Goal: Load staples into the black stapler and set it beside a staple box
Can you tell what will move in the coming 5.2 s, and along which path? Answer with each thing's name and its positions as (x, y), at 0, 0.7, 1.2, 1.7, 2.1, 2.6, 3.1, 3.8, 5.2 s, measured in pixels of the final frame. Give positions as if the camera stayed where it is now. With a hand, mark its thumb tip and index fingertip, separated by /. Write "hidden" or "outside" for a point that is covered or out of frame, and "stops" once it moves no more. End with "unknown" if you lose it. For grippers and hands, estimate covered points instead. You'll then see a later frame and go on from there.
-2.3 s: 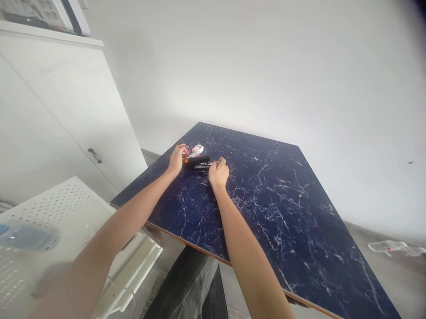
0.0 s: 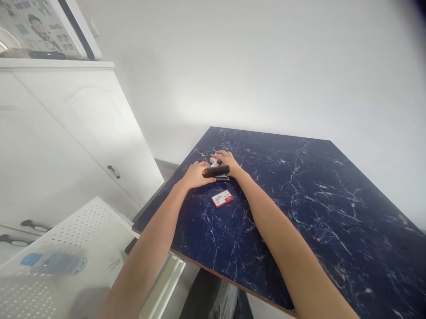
black stapler: (216, 173) (244, 190) (254, 188) (261, 194) (265, 197) (269, 197) (274, 200) (307, 216) (307, 216)
red and white staple box: (222, 198) (222, 198) (222, 198) (222, 198) (222, 198) (222, 198) (222, 198) (235, 200) (274, 190)
white box with black picture: (215, 160) (270, 194) (289, 219) (288, 237) stops
left hand: (215, 181)/(213, 173) (240, 194)/(237, 183) (247, 189)/(244, 179) (236, 186)/(240, 181) (237, 187)/(239, 181) (236, 186)/(237, 181) (237, 185)/(236, 180) (245, 213)/(244, 205) (279, 196)/(280, 189)
right hand: (219, 164)/(211, 156) (265, 195)/(264, 188) (277, 205)/(270, 199) (266, 205)/(265, 194) (266, 210)/(264, 197) (265, 201)/(265, 195) (265, 199)/(262, 193) (300, 188)/(294, 187) (312, 198)/(303, 188)

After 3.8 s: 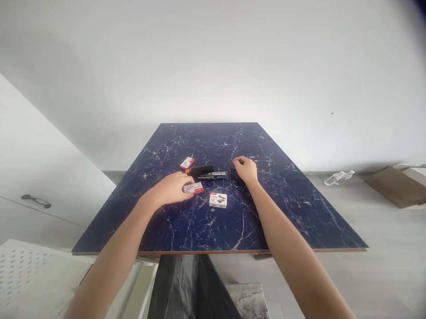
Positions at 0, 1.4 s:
red and white staple box: (194, 188) (222, 170)
left hand: (194, 194)/(194, 188) (217, 172)/(219, 167)

